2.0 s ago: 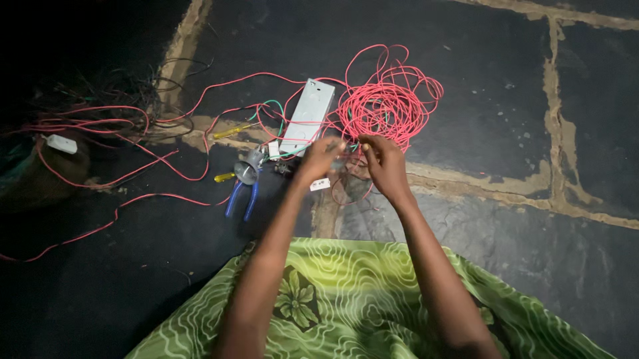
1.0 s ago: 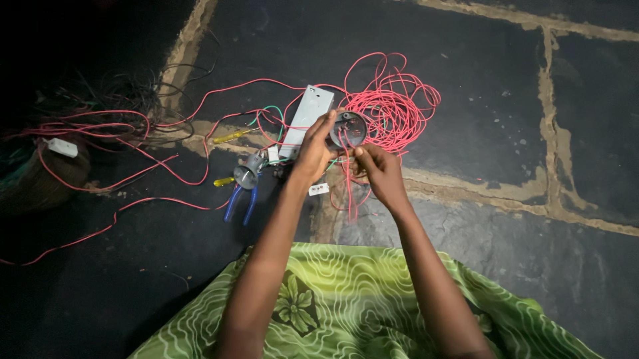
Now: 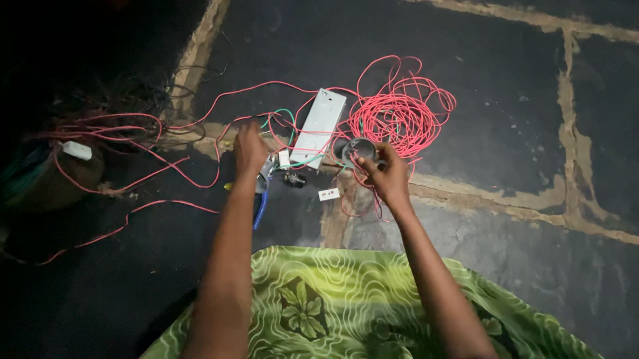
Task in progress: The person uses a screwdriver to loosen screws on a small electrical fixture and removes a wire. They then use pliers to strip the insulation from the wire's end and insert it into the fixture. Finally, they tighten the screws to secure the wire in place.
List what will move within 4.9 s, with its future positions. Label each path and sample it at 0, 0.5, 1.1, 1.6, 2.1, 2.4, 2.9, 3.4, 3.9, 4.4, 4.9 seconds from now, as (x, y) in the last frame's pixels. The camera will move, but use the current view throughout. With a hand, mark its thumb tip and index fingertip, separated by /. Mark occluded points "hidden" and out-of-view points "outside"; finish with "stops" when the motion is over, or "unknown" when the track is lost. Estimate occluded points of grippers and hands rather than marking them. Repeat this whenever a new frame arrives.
grey round lamp holder: (358, 154) (359, 157) (356, 145) (359, 139) (370, 151) (354, 140) (332, 120) (343, 129) (357, 133) stops
yellow tester screwdriver: hidden hidden (351, 132) (348, 107) (371, 118) (387, 126) (423, 133) (429, 125) (394, 136) stops
short red wire: (374, 195) (375, 197) (357, 184) (364, 176) (369, 187) (366, 183) (360, 168) (371, 172) (378, 180) stops
left hand: (261, 137)/(258, 127) (244, 142)/(242, 138) (330, 111)/(353, 118) (346, 107)/(357, 102) (365, 115)/(380, 114) (340, 109)/(356, 109) (302, 101)/(319, 107) (311, 106)/(329, 114) (325, 106)/(345, 117) stops
right hand: (360, 160)/(370, 149) (359, 162)/(367, 149) (363, 158)/(365, 143) (387, 130)/(381, 118) (381, 140)/(375, 137) (411, 132)/(414, 123) (444, 124)/(447, 120) (465, 125)/(470, 110) (416, 138)/(420, 122) stops

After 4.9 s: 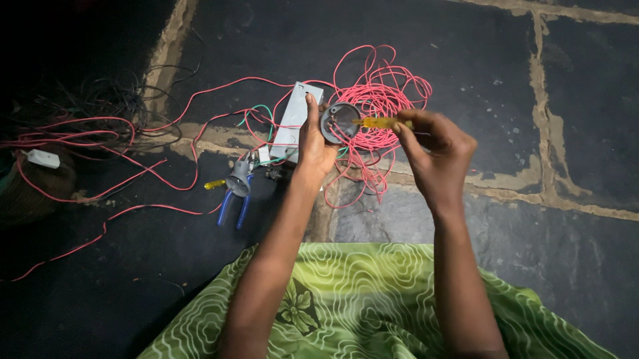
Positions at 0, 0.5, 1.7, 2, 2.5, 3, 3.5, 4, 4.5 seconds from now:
right hand: (398, 124)/(402, 111) (401, 124)/(406, 111) (400, 126)/(404, 113) (395, 127)/(400, 115) (398, 126)/(404, 115) (397, 126)/(402, 112) (398, 120)/(398, 103) (394, 117)/(394, 95) (401, 113)/(402, 102)

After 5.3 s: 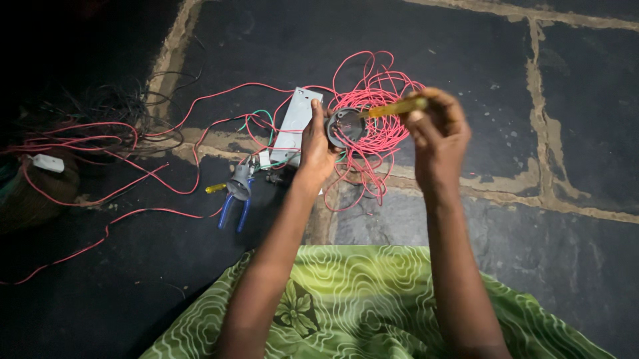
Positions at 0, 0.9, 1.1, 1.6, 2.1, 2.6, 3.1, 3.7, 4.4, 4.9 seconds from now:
grey round lamp holder: (345, 128) (348, 133) (349, 132) (350, 132) (356, 134) (381, 133) (404, 136) (417, 137) stops
short red wire: (371, 175) (377, 186) (378, 187) (376, 186) (378, 187) (400, 185) (415, 175) (426, 180) stops
left hand: (312, 103)/(331, 116) (323, 107)/(341, 121) (323, 106)/(340, 119) (324, 106)/(342, 118) (330, 107)/(348, 121) (357, 106)/(371, 119) (382, 108)/(393, 123) (396, 111)/(406, 126) stops
right hand: (413, 113)/(423, 91) (352, 135)/(353, 125) (352, 132)/(356, 125) (353, 130)/(357, 125) (358, 131)/(362, 125) (385, 129)/(390, 127) (412, 134)/(414, 130) (424, 134)/(426, 133) (431, 135)/(433, 130) (422, 143)/(423, 135)

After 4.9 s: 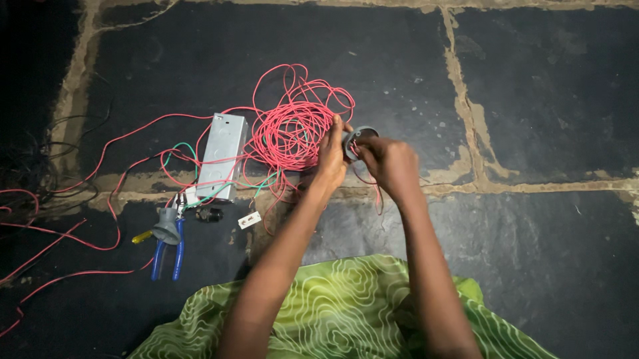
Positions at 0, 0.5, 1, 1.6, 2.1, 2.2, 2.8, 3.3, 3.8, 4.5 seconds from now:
grey round lamp holder: (357, 143) (352, 142) (353, 143) (344, 152) (346, 157) (346, 157) (349, 154) (349, 150) stops
yellow tester screwdriver: hidden hidden hidden hidden hidden hidden (392, 140) (380, 142) stops
short red wire: (374, 185) (359, 189) (359, 184) (364, 189) (366, 190) (367, 190) (374, 190) stops
left hand: (333, 118)/(347, 130) (334, 113)/(346, 130) (339, 114)/(349, 132) (322, 129)/(333, 142) (327, 139)/(333, 148) (326, 140)/(333, 148) (328, 137)/(337, 145) (328, 131)/(339, 142) stops
right hand: (360, 150)/(360, 141) (358, 153)/(356, 149) (354, 154)/(356, 149) (396, 140)/(400, 139) (400, 158)/(399, 155) (411, 148)/(412, 148) (411, 131)/(423, 116) (392, 131)/(403, 125) stops

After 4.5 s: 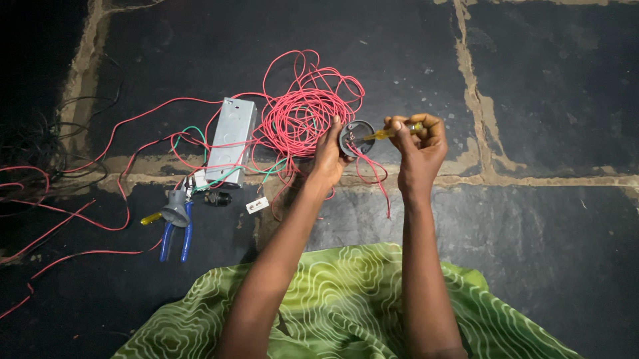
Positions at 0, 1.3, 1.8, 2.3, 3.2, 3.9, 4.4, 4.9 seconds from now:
short red wire: (378, 179) (371, 179) (375, 187) (376, 190) (375, 189) (372, 189) (371, 191) (373, 177)
right hand: (399, 122)/(413, 118) (414, 123)/(420, 112) (348, 142)/(355, 135) (345, 141)/(351, 137) (349, 146)/(349, 136) (347, 141)/(354, 137) (349, 146)/(350, 135) (368, 137)/(371, 131)

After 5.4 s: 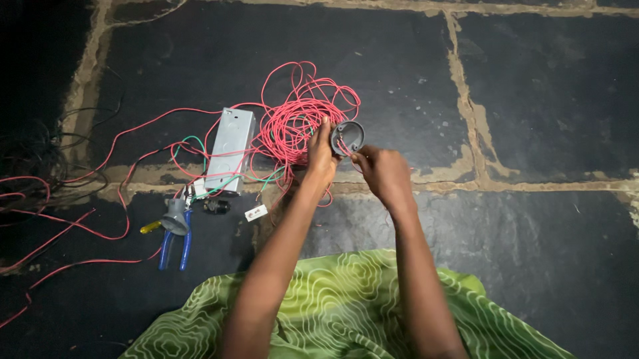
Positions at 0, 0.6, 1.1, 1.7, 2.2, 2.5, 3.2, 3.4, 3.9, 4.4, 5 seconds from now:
grey round lamp holder: (347, 139) (331, 133) (337, 139) (345, 143) (352, 149) (352, 148) (367, 149) (366, 149) (373, 139) (389, 143) (389, 144)
yellow tester screwdriver: hidden hidden hidden hidden hidden (359, 153) (381, 168) (387, 172) (401, 183) (400, 186) (407, 188)
short red wire: (351, 158) (367, 175) (402, 168) (376, 219) stops
left hand: (324, 118)/(334, 128) (307, 116)/(321, 126) (316, 121)/(327, 132) (324, 123)/(334, 133) (333, 128)/(342, 142) (332, 130)/(340, 140) (348, 139)/(352, 141) (347, 139)/(351, 140) (350, 134)/(351, 133) (226, 120)/(223, 123) (184, 200)/(171, 199)
right hand: (353, 155)/(358, 154) (371, 151)/(374, 152) (357, 183)/(358, 180) (363, 148)/(367, 145) (347, 152)/(356, 152) (368, 145)/(371, 145) (403, 157)/(406, 161) (411, 150)/(410, 153) (377, 141)/(378, 138) (393, 145)/(395, 149) (395, 144)/(402, 144)

